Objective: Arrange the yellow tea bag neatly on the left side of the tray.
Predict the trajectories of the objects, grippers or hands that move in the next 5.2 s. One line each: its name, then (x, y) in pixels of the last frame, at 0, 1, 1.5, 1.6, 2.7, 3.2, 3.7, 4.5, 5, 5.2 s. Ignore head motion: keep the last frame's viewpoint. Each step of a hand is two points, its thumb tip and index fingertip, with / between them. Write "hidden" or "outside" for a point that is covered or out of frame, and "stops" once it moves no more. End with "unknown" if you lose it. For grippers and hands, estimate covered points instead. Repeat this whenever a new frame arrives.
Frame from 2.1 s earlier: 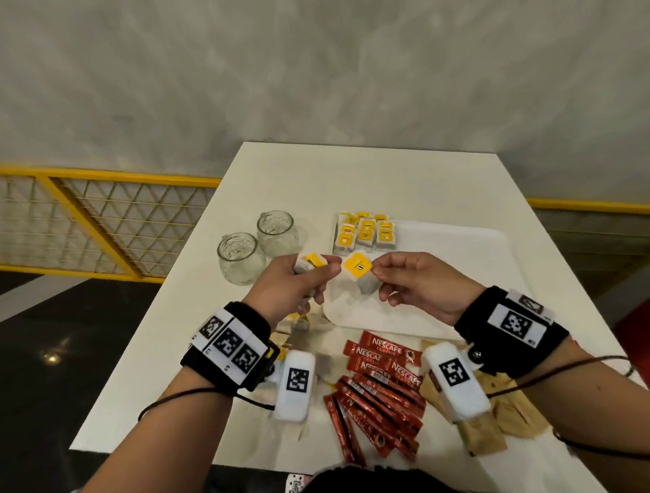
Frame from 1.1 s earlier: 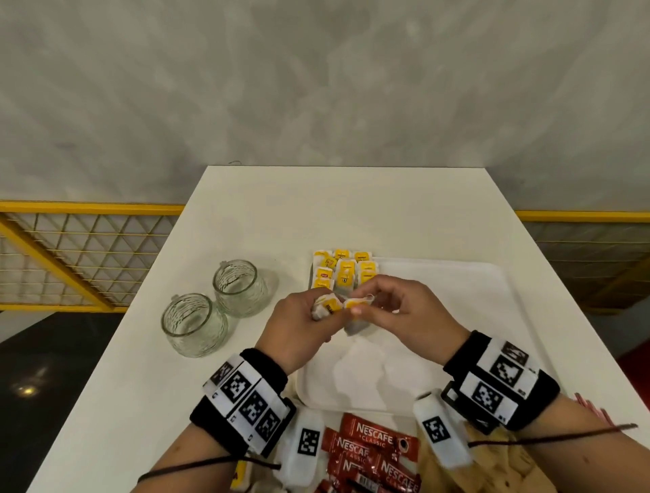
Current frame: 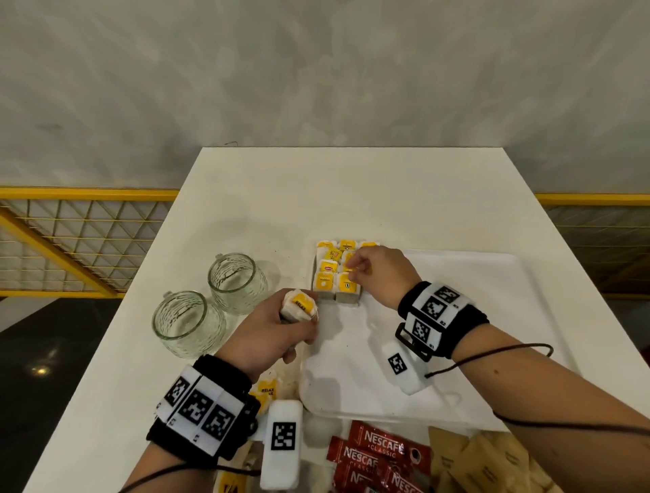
yellow-tagged tea bag: hidden (349, 292) (344, 298) (349, 295) (378, 291) stops
yellow-tagged tea bag: hidden hidden hidden hidden hidden hidden (338, 297) (327, 337) (323, 300) (322, 301)
bunch of yellow-tagged tea bags: (300, 306) (331, 329) (326, 331) (325, 319) (300, 301) (301, 303) (317, 304) (274, 313) stops
left hand: (313, 332)/(321, 300) (344, 298)/(358, 305) (325, 282)/(353, 297) (341, 291)/(351, 297) (301, 288)/(315, 289) (301, 290)/(316, 291) (332, 299)/(337, 299) (280, 293)/(294, 284) (279, 300)/(290, 294) (284, 297)/(294, 293)
right hand: (351, 271)/(348, 267) (346, 301)/(354, 271) (359, 309)/(360, 304) (358, 321)/(361, 312) (383, 294)/(388, 288) (380, 288)/(386, 281) (351, 271)/(356, 267) (331, 325)/(334, 322) (325, 286)/(328, 289) (324, 284)/(330, 285)

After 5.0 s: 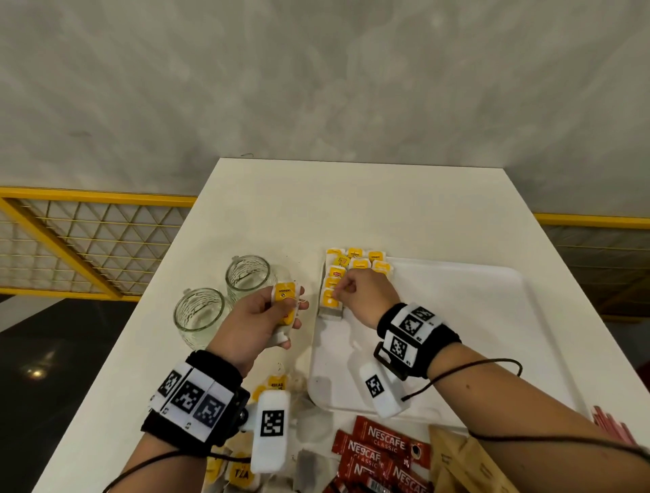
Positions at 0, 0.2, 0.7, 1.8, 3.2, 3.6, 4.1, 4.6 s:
yellow-tagged tea bag: (284, 295) (287, 293) (334, 294) (363, 322) (355, 305) stops
bunch of yellow-tagged tea bags: (284, 313) (286, 312) (323, 319) (313, 307) hidden hidden hidden hidden
yellow-tagged tea bag: hidden hidden hidden hidden (374, 287) (386, 341) (377, 307) (378, 306)
left hand: (293, 298)/(303, 294) (297, 296)/(306, 293) (344, 310)/(343, 307) (319, 295)/(325, 282) (348, 317)/(351, 298) (328, 310)/(320, 314) stops
right hand: (334, 290)/(336, 292) (333, 287)/(338, 289) (340, 287)/(343, 289) (367, 312)/(371, 311) (380, 276)/(384, 278) (382, 331)/(385, 327) (375, 299)/(376, 296) (392, 281)/(395, 277)

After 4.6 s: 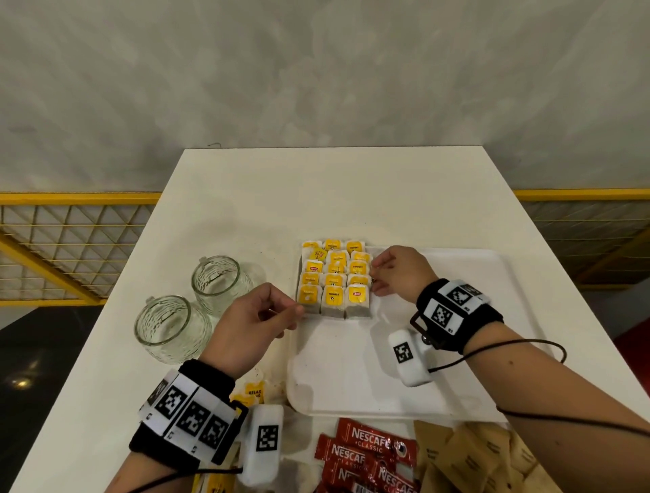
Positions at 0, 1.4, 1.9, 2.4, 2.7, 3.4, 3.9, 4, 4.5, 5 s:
yellow-tagged tea bag: hidden outside outside (285, 474) (288, 436) (287, 417) (295, 401) (302, 399) (344, 385) (331, 384)
yellow-tagged tea bag: hidden (221, 388) (239, 389) (232, 375) (236, 376) (264, 392) (270, 389) (275, 387) (311, 374) (268, 332)
left hand: (299, 308)/(293, 313) (219, 382)/(204, 389) (239, 400)/(245, 386) (231, 379)/(236, 367) (234, 377)/(238, 368) (285, 404)/(283, 386) (290, 388)/(296, 386) (290, 387)/(300, 390) (324, 374)/(326, 372) (281, 326)/(283, 327)
right hand: (372, 273)/(376, 268) (254, 406)/(265, 403) (244, 453)/(254, 422) (291, 465)/(303, 457) (299, 413)/(301, 427) (290, 368)/(302, 386) (308, 389)/(306, 366) (317, 381)/(308, 364) (357, 365)/(357, 364) (338, 370)/(338, 368)

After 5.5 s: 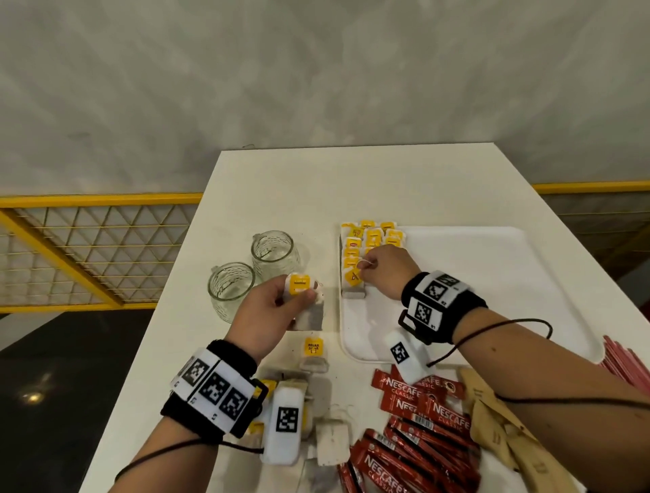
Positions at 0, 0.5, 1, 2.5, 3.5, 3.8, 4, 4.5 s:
yellow-tagged tea bag: hidden (322, 301) (348, 277) (376, 281) stops
yellow-tagged tea bag: (302, 292) (305, 282) (343, 282) (334, 302) (404, 290) (402, 284) (408, 283) (400, 294)
yellow-tagged tea bag: hidden hidden hidden hidden hidden hidden (301, 386) (289, 395)
left hand: (311, 290)/(315, 286) (321, 278)/(322, 282) (356, 285)/(348, 303) (330, 300)/(326, 303) (346, 289)/(350, 295) (336, 293)/(340, 298) (324, 299)/(326, 300) (302, 440)/(306, 382)
right hand: (363, 270)/(362, 272) (332, 289)/(335, 291) (358, 267)/(360, 281) (382, 264)/(389, 265) (409, 280)/(407, 281) (405, 273)/(404, 273) (401, 272)/(405, 259) (333, 489)/(330, 424)

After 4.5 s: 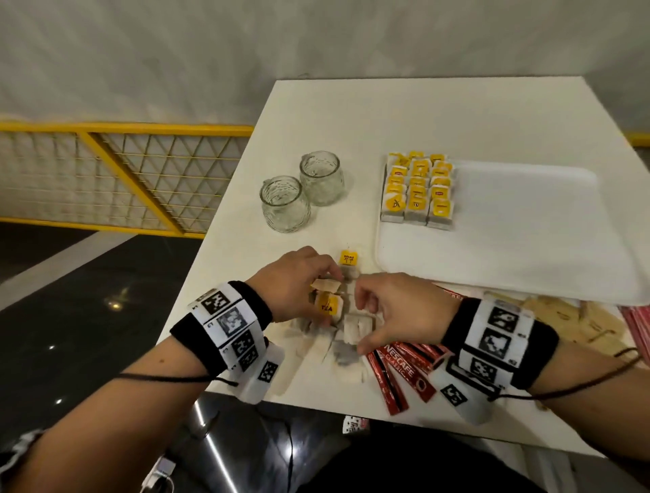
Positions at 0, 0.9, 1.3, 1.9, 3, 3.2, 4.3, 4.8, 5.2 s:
yellow-tagged tea bag: (348, 263) (348, 263) (348, 263) (346, 263) (391, 221) (391, 215) hidden (392, 211) (392, 211)
yellow-tagged tea bag: (356, 328) (354, 290) (332, 236) (322, 230) (354, 212) (348, 213) (411, 193) (417, 237) (418, 219)
yellow-tagged tea bag: (325, 286) (331, 258) (326, 240) (315, 228) (352, 200) (347, 200) (392, 176) (380, 182) (382, 185)
left hand: (332, 322)/(340, 281) (333, 255)/(326, 256) (328, 240)/(327, 234) (317, 226)/(315, 227) (347, 200)/(346, 209) (341, 204)/(341, 209) (387, 197)/(374, 200) (365, 208)/(368, 200) (366, 212)/(360, 207)
right hand: (355, 355)/(358, 313) (353, 284)/(350, 278) (335, 226)/(339, 214) (343, 267)/(352, 252) (386, 217)/(393, 211) (388, 210)/(391, 203) (417, 182)/(425, 182) (416, 227)/(423, 227) (420, 208)/(423, 210)

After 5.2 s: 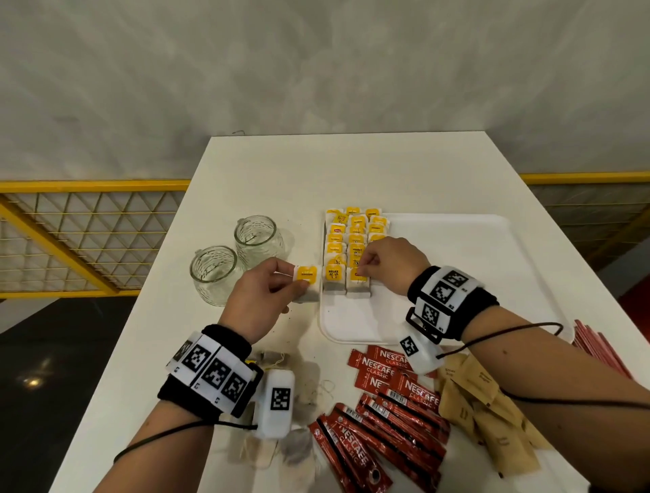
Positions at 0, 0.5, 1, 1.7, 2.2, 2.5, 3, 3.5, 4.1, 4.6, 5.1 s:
yellow-tagged tea bag: (306, 281) (326, 272) (393, 301) (382, 277) (352, 331) (352, 331) (352, 331) (352, 331) hidden hidden hidden
tea bag with yellow TEA tag: (278, 381) (278, 381) (278, 381) (278, 381) (278, 381) (278, 378) (297, 357) (319, 312) (356, 292) (349, 301) (336, 289)
yellow-tagged tea bag: (243, 371) (243, 371) (243, 371) (243, 371) (243, 371) (242, 371) (248, 347) (287, 334) (320, 299) (291, 277) (285, 281)
left hand: (303, 283)/(296, 278) (324, 276)/(318, 267) (327, 280)/(326, 272) (315, 278)/(314, 269) (261, 342)/(264, 330) (251, 390)/(255, 362) (245, 349)/(235, 347) (286, 316)/(298, 319) (325, 304)/(328, 302) (281, 274)/(282, 271) (275, 276)/(277, 273)
right hand: (358, 268)/(361, 270) (330, 262)/(334, 255) (388, 293)/(389, 290) (378, 272)/(380, 267) (301, 334)/(302, 321) (261, 401)/(280, 364) (283, 367)/(287, 355) (311, 313)/(305, 312) (359, 287)/(359, 280) (349, 295)/(351, 290) (336, 278)/(337, 276)

